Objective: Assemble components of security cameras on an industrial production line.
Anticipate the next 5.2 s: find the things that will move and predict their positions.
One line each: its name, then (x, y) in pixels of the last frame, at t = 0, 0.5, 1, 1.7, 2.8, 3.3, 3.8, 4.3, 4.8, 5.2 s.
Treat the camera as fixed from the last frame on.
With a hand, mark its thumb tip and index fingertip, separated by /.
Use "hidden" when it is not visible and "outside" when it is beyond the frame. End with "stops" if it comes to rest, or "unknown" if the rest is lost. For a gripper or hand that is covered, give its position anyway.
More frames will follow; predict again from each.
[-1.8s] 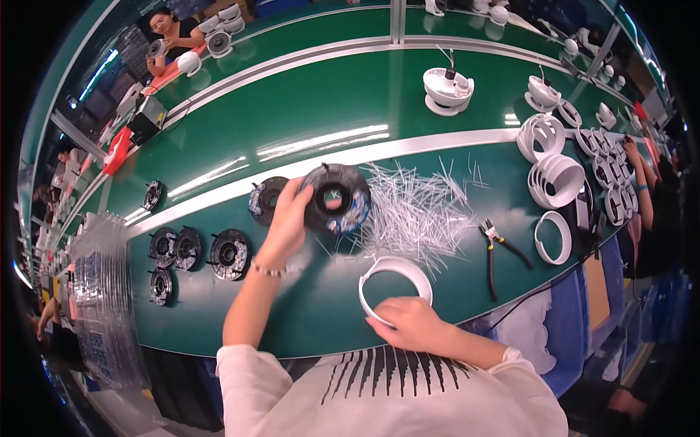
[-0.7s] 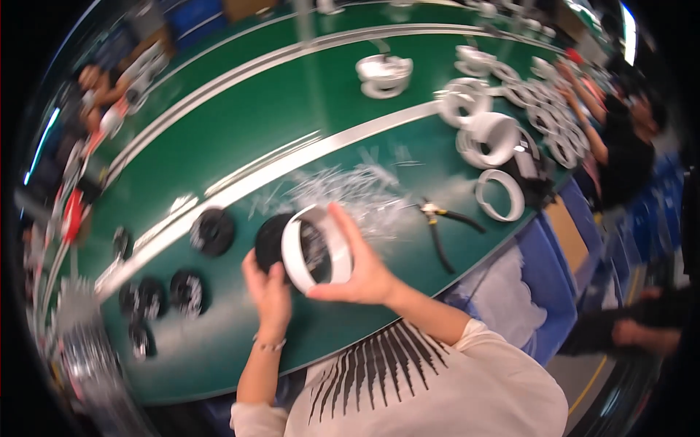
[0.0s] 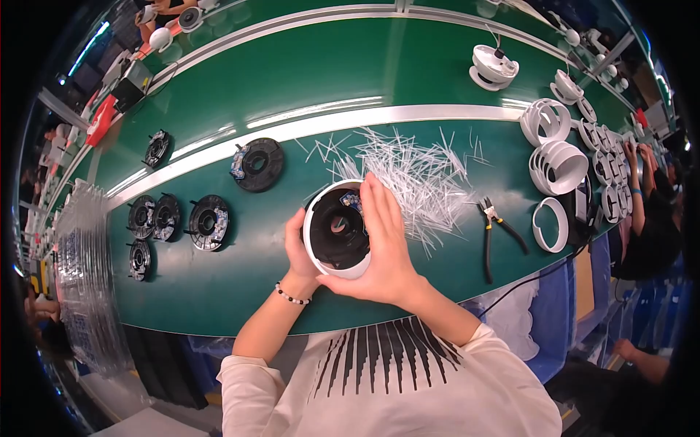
black disc with circuit board: (339, 228) (341, 235) (334, 239) (346, 222) (493, 85) stops
white plastic ring: (339, 229) (343, 233) (337, 237) (346, 219) (493, 86) stops
black disc with circuit board: (157, 149) (157, 149) (157, 149) (157, 149) (215, 126) (231, 111) (239, 100) (429, 209) (413, 205) (450, 242)
white plastic ring: (550, 225) (550, 225) (550, 225) (550, 225) (479, 244) (428, 278) (435, 282) (428, 216) (404, 215) (432, 236)
left hand: (298, 207)/(339, 191) (305, 203)/(345, 192) (307, 207)/(344, 193) (299, 217)/(327, 185) (216, 104)/(210, 94) (188, 124)/(184, 126) (214, 92)/(234, 88) (383, 200)/(412, 199) (371, 173)/(408, 185) (351, 180)/(389, 183)
right hand: (327, 273)/(369, 179) (341, 278)/(351, 183) (352, 273)/(332, 191) (315, 261)/(369, 175) (456, 276)/(465, 277) (365, 309)/(378, 270) (394, 312)/(418, 236) (384, 256)/(465, 189) (370, 262)/(439, 186) (369, 263)/(420, 181)

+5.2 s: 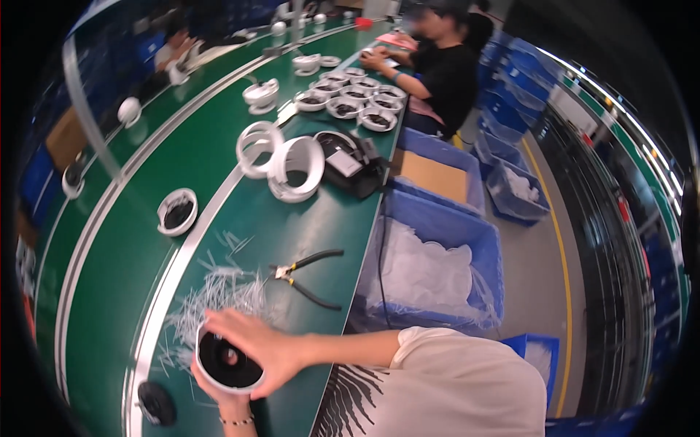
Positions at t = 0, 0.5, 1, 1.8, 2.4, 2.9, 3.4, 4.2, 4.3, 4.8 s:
black disc with circuit board: (230, 356) (189, 361) (167, 330) (101, 341) stops
white plastic ring: (231, 355) (185, 363) (167, 328) (102, 339) stops
black disc with circuit board: (156, 403) (156, 403) (156, 403) (156, 403) (172, 413) (179, 413) (198, 395) (211, 416) (204, 416) (199, 426)
white plastic ring: hidden hidden hidden (301, 146) (234, 429) (238, 428) (181, 403) (167, 406) (162, 406) (193, 430)
left hand: (190, 354)/(207, 329) (192, 377)/(206, 330) (152, 337)/(160, 317) (134, 388)/(122, 381) (167, 411)/(152, 412) (173, 407)/(162, 405) (202, 391)/(190, 382) (198, 414)/(204, 373) (187, 412)/(199, 370) (187, 414)/(200, 376)
right hand: (255, 388)/(209, 317) (241, 396)/(208, 307) (254, 319)/(246, 260) (319, 113)/(316, 109) (277, 371)/(248, 363) (302, 419)/(239, 391) (235, 401)/(207, 321) (220, 396)/(198, 321) (223, 392)/(191, 315) (257, 432)/(190, 375)

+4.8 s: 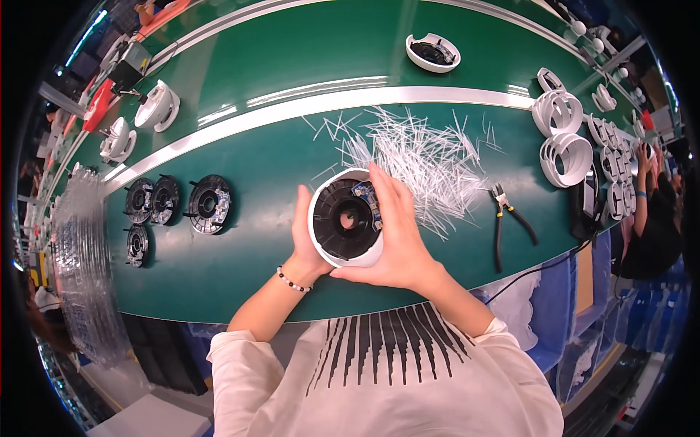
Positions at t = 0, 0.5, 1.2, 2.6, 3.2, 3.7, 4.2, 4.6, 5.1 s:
black disc with circuit board: (347, 220) (341, 222) (357, 204) (350, 53) stops
white plastic ring: (347, 220) (343, 222) (356, 199) (350, 55) stops
black disc with circuit board: (209, 204) (209, 204) (209, 204) (200, 213) (227, 212) (237, 208) (344, 200) (335, 216) (330, 226)
white plastic ring: hidden hidden hidden (555, 148) (368, 284) (363, 280) (364, 206) (361, 209) (328, 226)
left hand: (297, 184)/(355, 176) (284, 209)/(353, 187) (308, 174)/(346, 166) (199, 213)/(188, 187) (235, 208)/(221, 166) (232, 197)/(226, 185) (325, 205)/(333, 181) (298, 180)/(345, 174) (265, 193)/(341, 185)
right hand: (340, 270)/(375, 169) (335, 275)/(369, 167) (345, 260)/(389, 178) (584, 143)/(584, 133) (404, 247)/(404, 225) (373, 299)/(367, 222) (335, 244)/(399, 155) (337, 261)/(383, 159) (335, 272)/(346, 171)

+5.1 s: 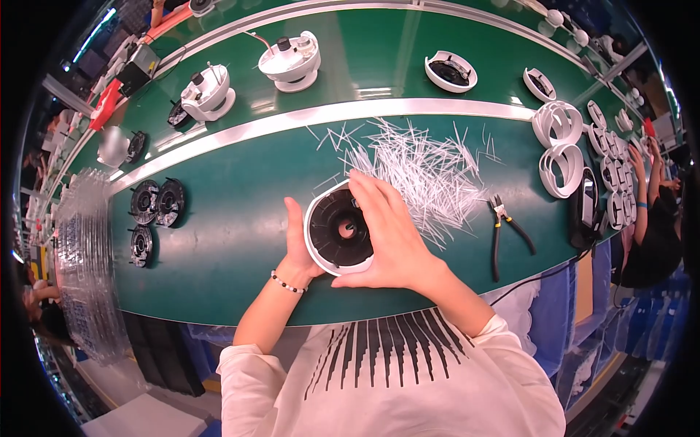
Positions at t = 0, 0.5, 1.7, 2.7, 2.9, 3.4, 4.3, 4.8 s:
black disc with circuit board: (343, 228) (399, 157) (514, 68) stops
white plastic ring: (343, 227) (397, 156) (514, 68) stops
black and yellow cutting pliers: (503, 224) (503, 224) (513, 226) (379, 26) (386, 31) (392, 13) (395, 43) (411, 49)
white camera housing with motor: (208, 93) (208, 93) (208, 93) (208, 93) (208, 93) (208, 93) (349, 47) (368, 52)
left hand: (278, 196)/(351, 192) (360, 135)/(394, 136) (314, 51)/(312, 47) (353, 33)/(346, 36) (364, 33)/(358, 37) (360, 61)/(364, 54) (360, 44)/(355, 46) (375, 44)/(378, 45)
right hand: (342, 274)/(358, 179) (384, 235)/(447, 169) (530, 245)/(532, 213) (410, 23)/(391, 15) (416, 29)/(401, 20) (422, 5)/outside (414, 51)/(414, 40) (429, 60)/(428, 47)

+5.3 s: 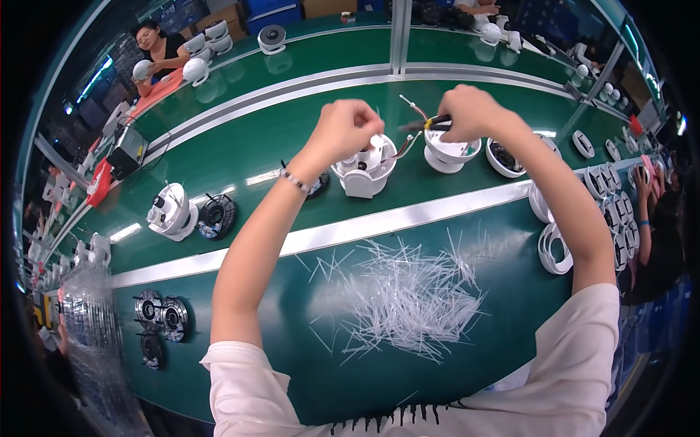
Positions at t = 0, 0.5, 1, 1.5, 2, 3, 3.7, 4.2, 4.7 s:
black and yellow cutting pliers: (429, 125) (438, 373) (374, 408) (358, 411) (352, 409) (418, 372) (416, 335) (387, 315) (424, 348)
black disc with circuit board: (315, 182) (326, 174) (271, 286) (231, 374) stops
black disc with circuit board: (217, 216) (217, 216) (217, 216) (217, 216) (273, 197) (221, 300) stops
white camera housing with motor: (172, 212) (172, 212) (172, 212) (172, 212) (172, 212) (237, 182) (309, 241) (360, 303) (349, 229)
left hand: (378, 132)/(371, 137) (323, 166)/(311, 151) (273, 266)/(262, 255) (204, 310)/(193, 295) (264, 206)/(250, 207) (256, 178)/(222, 191) (278, 246)/(253, 196) (309, 296)/(310, 256) (308, 241)/(305, 188)
right hand: (453, 135)/(451, 124) (455, 378)/(446, 354) (392, 413)/(376, 395) (373, 415)/(358, 397) (370, 421)/(356, 397) (430, 402)/(416, 367) (422, 371)/(443, 318) (393, 349)/(402, 298) (429, 379)/(427, 339)

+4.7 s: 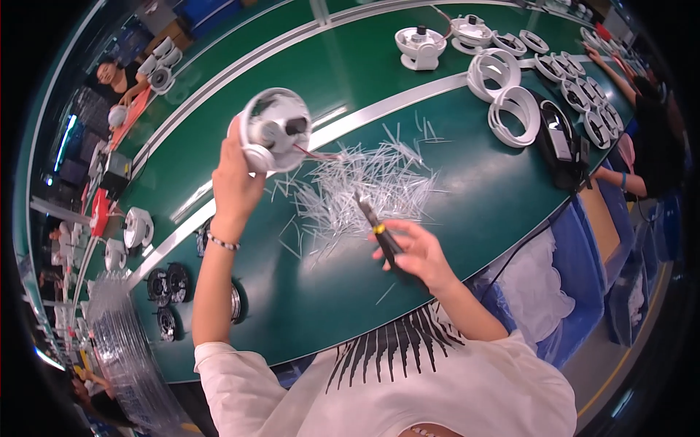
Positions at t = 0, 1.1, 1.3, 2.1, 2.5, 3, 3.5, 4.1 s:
black and yellow cutting pliers: (381, 232) (346, 294) (348, 289) stops
black disc with circuit board: (206, 238) (206, 238) (206, 238) (206, 238) (206, 238) (225, 235) (275, 241) (261, 244)
white plastic ring: (515, 116) (515, 116) (515, 116) (515, 116) (516, 119) (476, 139) (373, 275) (365, 271)
white camera housing with motor: (275, 131) (355, 76) stops
left hand: (259, 159)/(238, 115) (263, 317)/(255, 303) (269, 308)/(272, 297) (293, 320)/(297, 318) (299, 314)/(304, 314) (221, 236)/(207, 216) (257, 251)/(251, 237) (252, 263)/(242, 239)
right hand: (392, 263)/(385, 223) (360, 309)/(348, 277) (358, 302)/(347, 276) (415, 227)/(418, 209) (517, 149)/(520, 139) (473, 171)/(482, 173) (375, 315)/(348, 280) (392, 299)/(334, 245)

